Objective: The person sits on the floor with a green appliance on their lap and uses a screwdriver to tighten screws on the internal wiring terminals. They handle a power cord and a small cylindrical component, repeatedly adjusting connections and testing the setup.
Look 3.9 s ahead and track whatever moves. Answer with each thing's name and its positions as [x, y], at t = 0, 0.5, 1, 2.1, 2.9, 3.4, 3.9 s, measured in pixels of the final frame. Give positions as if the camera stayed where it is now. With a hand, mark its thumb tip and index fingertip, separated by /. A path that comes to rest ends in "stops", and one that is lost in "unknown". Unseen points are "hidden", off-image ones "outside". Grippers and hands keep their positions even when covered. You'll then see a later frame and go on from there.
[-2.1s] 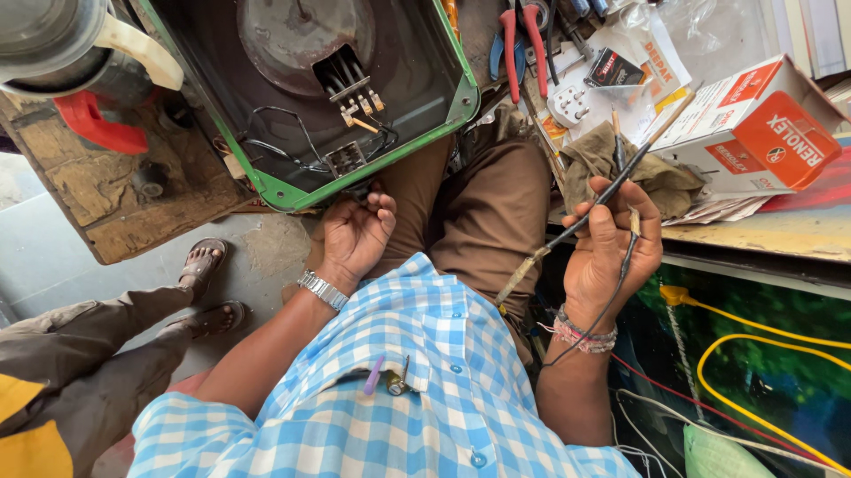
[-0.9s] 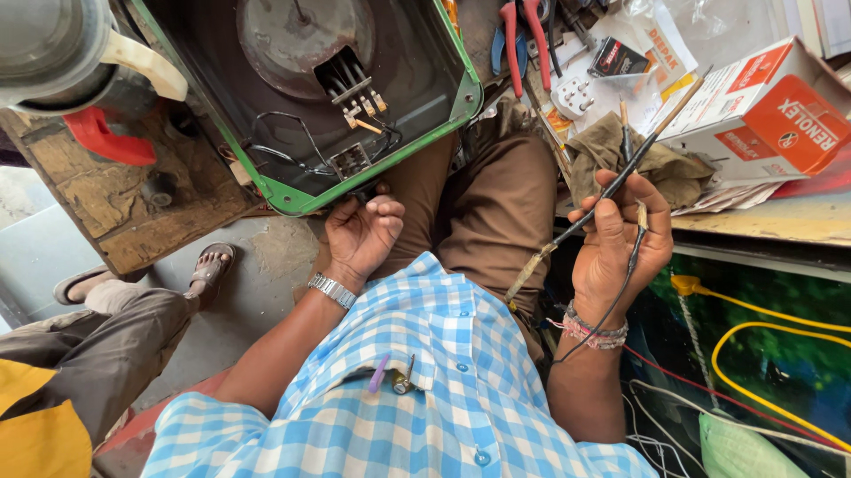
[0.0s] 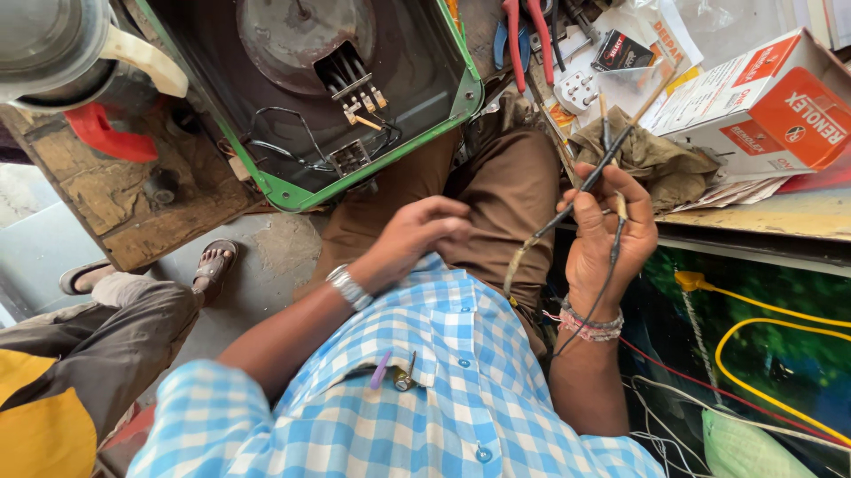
long black test probe with lead: [606, 159] [549, 166] [516, 155] [585, 158] [610, 158] [562, 176] [523, 169]
taped test probe with thin black wire: [608, 137] [631, 131] [615, 147] [589, 142] [602, 138] [566, 152] [632, 144]
left hand: [454, 217]/[465, 205] [541, 186]/[542, 169] [505, 181]/[511, 171] [514, 221]/[513, 202] [366, 184]/[372, 189] [536, 222]/[544, 190] [524, 186]/[523, 197]
right hand: [580, 195]/[608, 169] [632, 186]/[642, 151] [622, 167]/[625, 152] [575, 180]/[594, 158] [597, 186]/[614, 165] [558, 194]/[577, 170] [645, 157]/[647, 140]

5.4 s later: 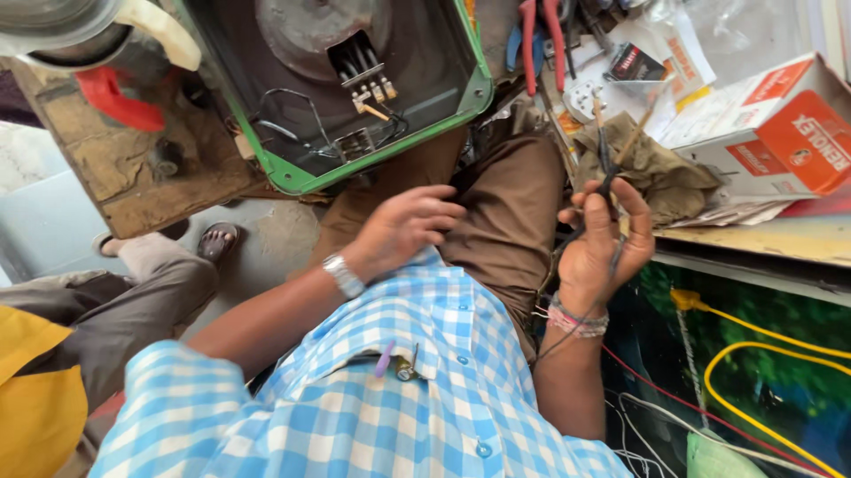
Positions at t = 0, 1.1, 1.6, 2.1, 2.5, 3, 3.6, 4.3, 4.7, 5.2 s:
long black test probe with lead: [612, 173] [613, 173] [584, 177] [538, 190] [539, 168] [548, 173] [552, 172] [589, 166] [623, 170] [623, 170]
taped test probe with thin black wire: [604, 149] [604, 152] [578, 159] [603, 165] [621, 137] [617, 139] [613, 135] [597, 157] [618, 153] [615, 148]
left hand: [430, 205]/[451, 191] [382, 178]/[385, 187] [428, 198]/[430, 193] [536, 206]/[542, 192] [538, 186]/[542, 192] [549, 185]/[553, 192] [554, 187]/[561, 191] [582, 207]/[584, 189] [456, 205]/[460, 201] [385, 180]/[388, 195]
right hand: [592, 198]/[615, 182] [596, 201]/[619, 182] [570, 204]/[590, 186] [604, 194]/[614, 173] [644, 156]/[638, 140] [640, 153]/[629, 136] [636, 152]/[625, 136] [585, 185]/[603, 172] [611, 193]/[629, 182] [617, 192]/[635, 180]

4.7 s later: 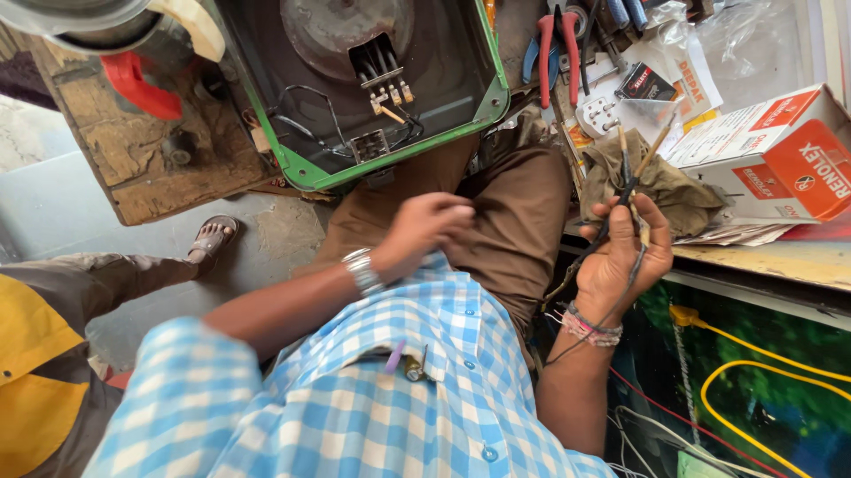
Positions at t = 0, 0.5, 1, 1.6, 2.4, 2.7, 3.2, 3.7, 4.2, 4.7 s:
long black test probe with lead: [630, 186] [631, 186] [633, 188] [591, 195] [564, 178] [567, 184] [568, 186] [582, 194] [635, 196] [646, 205]
taped test probe with thin black wire: [626, 170] [624, 165] [625, 167] [609, 198] [632, 154] [626, 151] [624, 148] [604, 190] [628, 169] [639, 180]
left hand: [464, 211]/[467, 207] [395, 182]/[397, 197] [387, 186]/[394, 197] [461, 220]/[469, 215] [566, 195]/[571, 199] [571, 200]/[577, 206] [570, 202]/[575, 207] [558, 233]/[563, 223] [364, 182]/[391, 176] [363, 182]/[389, 176]
right hand: [618, 208]/[636, 198] [625, 207]/[642, 196] [625, 211]/[642, 198] [588, 204]/[609, 191] [652, 166]/[647, 152] [648, 165]/[641, 150] [646, 165]/[639, 151] [592, 204]/[608, 194] [623, 215]/[642, 206] [633, 221]/[652, 211]

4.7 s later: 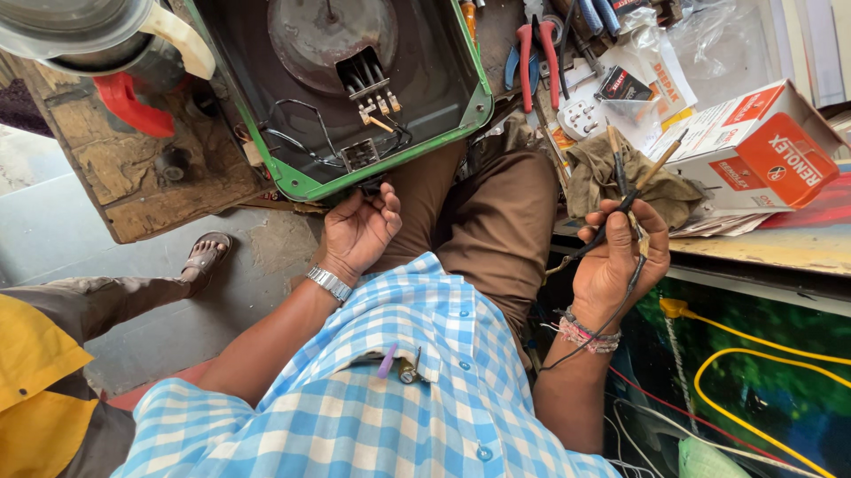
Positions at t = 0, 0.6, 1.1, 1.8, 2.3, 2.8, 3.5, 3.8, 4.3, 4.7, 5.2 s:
long black test probe with lead: [629, 199] [636, 204] [641, 202] [599, 196] [537, 179] [558, 180] [557, 181] [568, 180] [621, 192] [622, 196] [615, 197]
taped test probe with thin black wire: [621, 175] [627, 175] [633, 173] [597, 173] [626, 166] [609, 149] [607, 151] [575, 168] [615, 174] [613, 177] [606, 177]
left hand: [355, 190]/[379, 183] [355, 193]/[380, 186] [373, 193]/[370, 204] [460, 219]/[469, 203] [545, 200]/[550, 207] [565, 190]/[568, 208] [564, 193]/[562, 212] [568, 219]/[566, 217] [379, 195]/[389, 193] [379, 188]/[394, 189] [391, 187]/[379, 215]
right hand: [618, 215]/[636, 205] [623, 220]/[643, 210] [626, 220]/[647, 209] [591, 208]/[611, 197] [623, 187]/[628, 173] [630, 159]/[624, 145] [628, 162]/[620, 150] [577, 192]/[586, 178] [612, 208]/[626, 198] [613, 210]/[625, 199] [606, 212]/[618, 202]

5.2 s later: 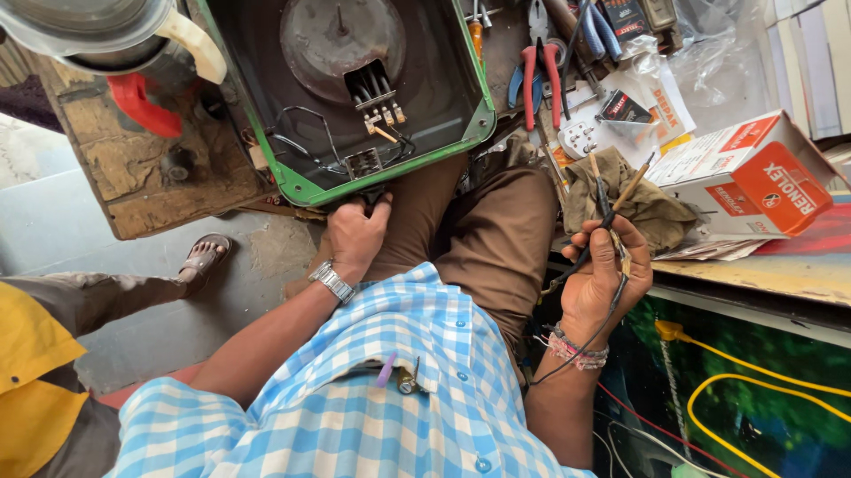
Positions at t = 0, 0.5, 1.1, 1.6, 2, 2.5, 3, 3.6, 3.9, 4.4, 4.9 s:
long black test probe with lead: [610, 216] [551, 202] [522, 194] [551, 198] [553, 197] [552, 196] [553, 193] [587, 218] [583, 217] [579, 248] [559, 231]
taped test probe with thin black wire: [602, 197] [550, 189] [631, 193] [598, 170] [596, 171] [596, 169] [599, 171] [587, 227] [587, 227] [583, 231] [580, 234]
left hand: [390, 197]/[377, 224] [523, 245]/[525, 225] [529, 204]/[534, 218] [559, 205]/[561, 220] [563, 204]/[564, 219] [560, 207]/[561, 222] [561, 207]/[561, 221] [586, 239]/[585, 258] [582, 245]/[577, 258] [577, 246]/[577, 255] [575, 268]/[579, 270]
right hand: [601, 231]/[613, 221] [544, 216]/[560, 205] [640, 191]/[634, 179] [612, 187]/[611, 173] [609, 187]/[607, 173] [611, 185]/[610, 172] [614, 186]/[612, 173] [576, 250]/[584, 226] [568, 244]/[576, 220] [691, 352]/[711, 341] outside

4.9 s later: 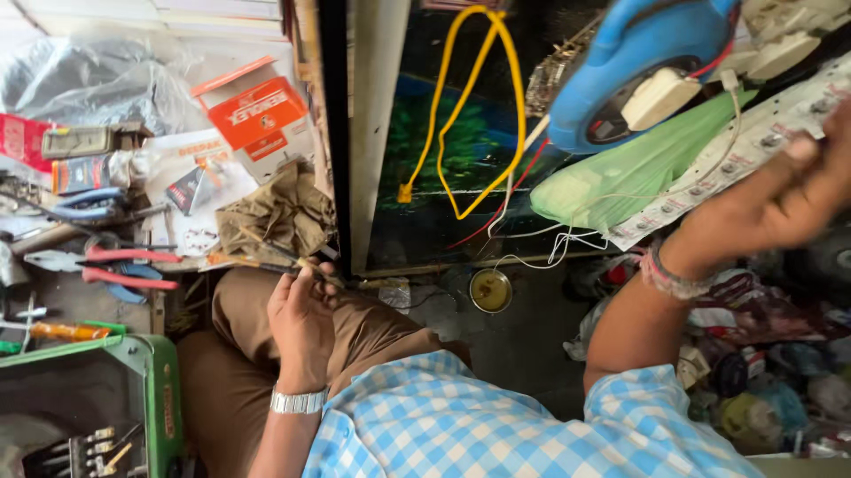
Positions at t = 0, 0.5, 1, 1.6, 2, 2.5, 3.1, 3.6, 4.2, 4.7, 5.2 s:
green appliance housing: [73, 418] [73, 418] [73, 418] [73, 418] outside outside outside outside [20, 477] outside outside
long black test probe with lead: [277, 267] [309, 270] [183, 143] [200, 148] [209, 150] stops
taped test probe with thin black wire: [282, 250] [239, 190] [191, 124] [202, 132] [209, 136] stops
black rotary switch knob: [164, 469] [164, 469] [164, 469] [164, 469] [164, 469] [164, 469] [164, 469] [204, 419] stops
left hand: [305, 269]/[310, 264] [323, 267]/[329, 264] [213, 145]/[225, 152] [129, 432]/[99, 430] [183, 472]/outside outside outside [176, 466]/[146, 474] [188, 475]/outside stops

